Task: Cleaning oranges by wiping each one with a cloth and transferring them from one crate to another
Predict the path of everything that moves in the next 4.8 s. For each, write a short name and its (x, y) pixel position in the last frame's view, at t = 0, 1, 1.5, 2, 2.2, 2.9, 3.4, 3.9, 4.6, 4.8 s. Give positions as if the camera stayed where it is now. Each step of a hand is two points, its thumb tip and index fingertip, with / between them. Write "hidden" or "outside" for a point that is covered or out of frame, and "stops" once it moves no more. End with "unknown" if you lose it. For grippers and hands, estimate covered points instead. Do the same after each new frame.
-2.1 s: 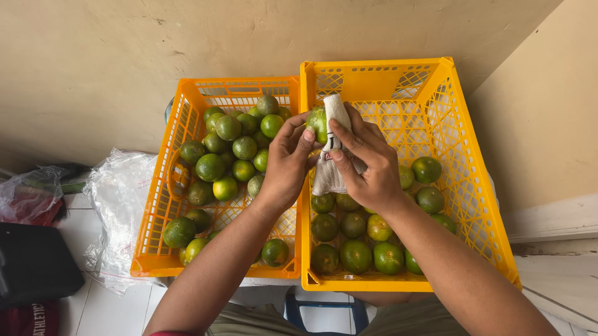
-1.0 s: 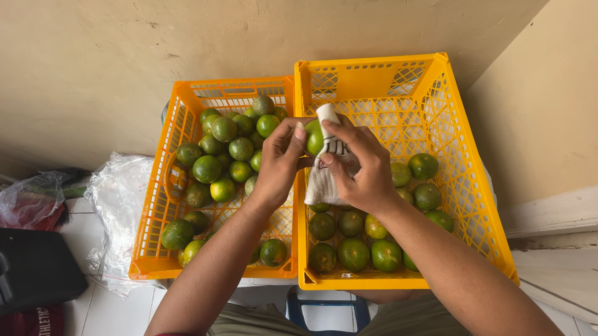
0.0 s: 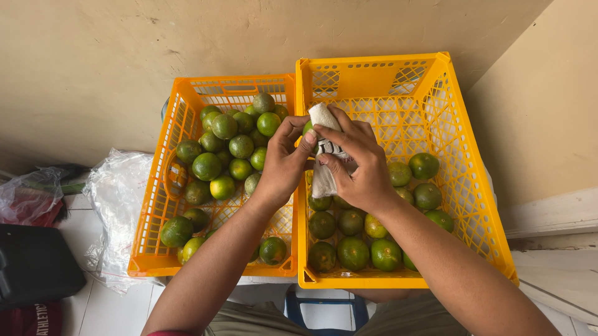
white cloth with black lettering: (326, 151) (334, 172) (331, 158) (334, 170) (332, 153) (342, 170) (339, 173) (339, 169) (327, 170) (331, 157)
glossy green orange: (318, 133) (322, 131) (320, 134) (328, 135) (322, 137) (332, 138) (330, 137) (338, 134) (325, 143) (325, 142)
left hand: (309, 133)/(315, 122) (320, 138)/(321, 106) (308, 131)/(311, 117) (322, 142)/(326, 115) (302, 130)/(311, 122) (328, 148)/(332, 116) (328, 147)/(329, 116) (332, 152)/(334, 118) (305, 133)/(310, 122) (321, 140)/(323, 125)
right hand: (321, 150)/(316, 123) (340, 142)/(339, 113) (321, 153)/(324, 114) (337, 146)/(334, 113) (320, 155)/(315, 125) (358, 138)/(338, 111) (354, 138)/(336, 112) (360, 136)/(346, 109) (336, 149)/(323, 125) (330, 149)/(318, 122)

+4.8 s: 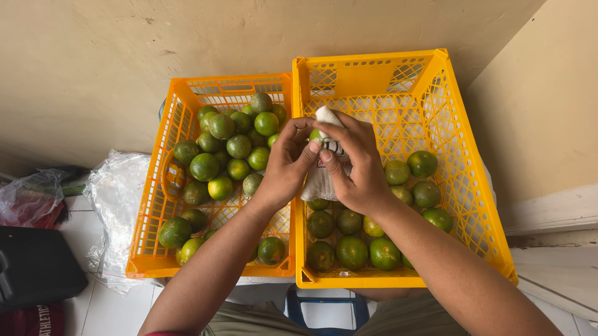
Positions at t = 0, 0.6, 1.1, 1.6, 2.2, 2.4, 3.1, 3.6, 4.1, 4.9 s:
glossy green orange: (321, 141) (315, 130) (319, 130) (318, 132) (321, 135) (318, 132) (321, 134) (323, 135) (319, 130) (316, 131)
left hand: (317, 139)/(319, 124) (313, 135)/(314, 112) (313, 137)/(315, 113) (310, 137)/(315, 118) (299, 131)/(315, 118) (315, 139)/(318, 116) (304, 134)/(317, 120) (317, 139)/(318, 116) (317, 133)/(315, 107) (301, 132)/(310, 119)
right hand: (325, 149)/(313, 121) (320, 151)/(322, 114) (325, 149)/(333, 113) (334, 138)/(332, 118) (328, 148)/(334, 116) (335, 135)/(330, 114) (324, 152)/(334, 112) (326, 145)/(330, 111) (338, 137)/(324, 107) (325, 144)/(314, 117)

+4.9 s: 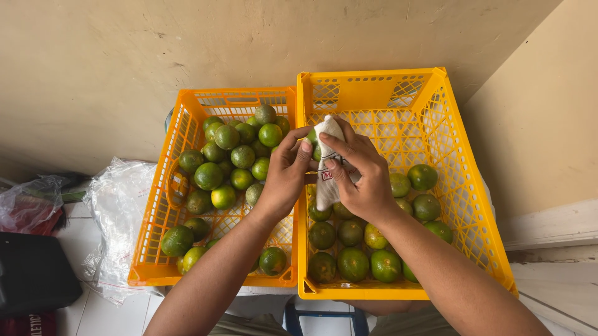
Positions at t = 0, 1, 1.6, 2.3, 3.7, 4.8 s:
white cloth with black lettering: (329, 162) (331, 159) (331, 180) (332, 181) (328, 176) (328, 148)
glossy green orange: (320, 143) (322, 137) (329, 143) (324, 146) (326, 148) (299, 130)
left hand: (305, 144)/(314, 131) (313, 145)/(313, 118) (326, 155)/(324, 122) (316, 147)/(315, 129) (325, 151)/(327, 129) (297, 132)/(284, 121)
right hand: (330, 156)/(320, 130) (337, 152)/(330, 122) (352, 146)/(339, 119) (344, 151)/(330, 126) (341, 154)/(333, 126) (333, 162)/(330, 131)

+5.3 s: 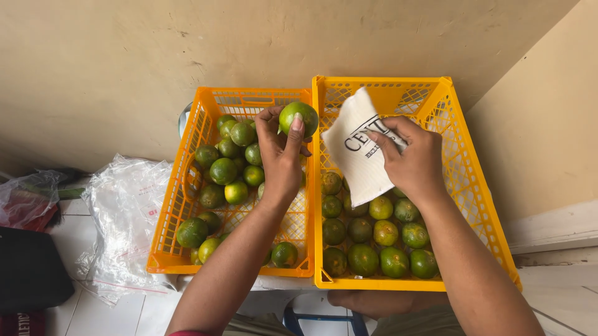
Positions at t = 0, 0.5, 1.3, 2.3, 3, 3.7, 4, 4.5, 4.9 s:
white cloth with black lettering: (360, 147) (322, 162) (314, 141) (319, 119) stops
glossy green orange: (298, 120) (246, 119) (281, 119) (332, 134) (346, 160) (335, 164) stops
dull green orange: (264, 191) hidden hidden hidden hidden hidden hidden hidden (274, 148)
left hand: (295, 121)/(283, 112) (240, 123)/(222, 114) (277, 118)/(259, 110) (331, 125)/(321, 125) (331, 156)/(321, 161) (303, 165)/(299, 165) (283, 178)/(277, 178) (283, 207)/(280, 185) (290, 156)/(274, 142)
right hand: (374, 133)/(377, 129) (326, 132)/(325, 109) (336, 137)/(314, 127) (332, 125)/(323, 116) (334, 156)/(340, 148) (336, 157)/(342, 153) (346, 151)/(351, 143) (290, 171)/(282, 159) (294, 169)/(280, 133)

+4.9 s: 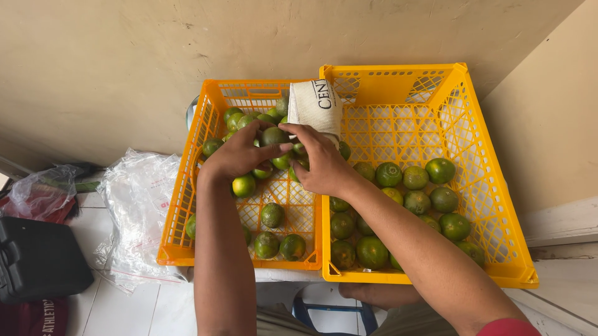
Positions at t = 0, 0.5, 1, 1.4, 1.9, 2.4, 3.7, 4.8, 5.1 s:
white cloth with black lettering: (315, 108) (307, 110) (361, 137) (349, 139) (370, 135) (381, 137) (368, 141) (363, 145) (365, 154)
dull green orange: (274, 139) (268, 116) (318, 130) (330, 147) (336, 151) (332, 155) (341, 133) (349, 133) (351, 128)
left hand: (291, 146)/(275, 133) (259, 94)/(269, 107) (338, 128)/(325, 112) (357, 135)/(344, 133) (356, 157)/(347, 138) (350, 167)/(350, 145) (342, 134)/(341, 120) (343, 137)/(341, 119) (353, 145)/(350, 115)
right hand: (296, 160)/(279, 123) (322, 128)/(320, 121) (373, 127)/(372, 104) (362, 136)/(351, 133) (410, 111)/(404, 117) (431, 103)/(422, 103) (392, 129)/(364, 128) (371, 137)/(360, 109) (376, 132)/(361, 108)

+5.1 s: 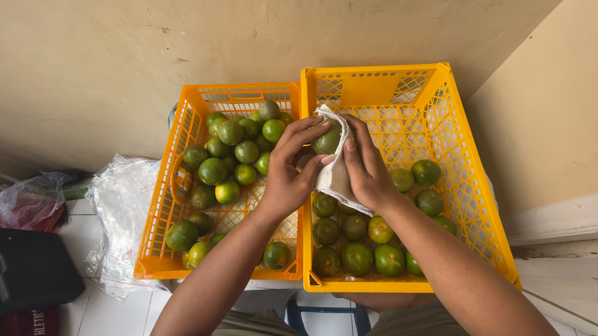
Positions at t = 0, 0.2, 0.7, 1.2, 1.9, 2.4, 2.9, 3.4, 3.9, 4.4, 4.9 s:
left hand: (330, 154)/(326, 124) (327, 151)/(317, 118) (337, 161)/(319, 116) (320, 143)/(316, 117) (330, 155)/(320, 130) (334, 156)/(331, 125) (332, 155)/(334, 129) (331, 153)/(330, 126) (330, 153)/(332, 131) (329, 153)/(328, 124) (328, 151)/(331, 121)

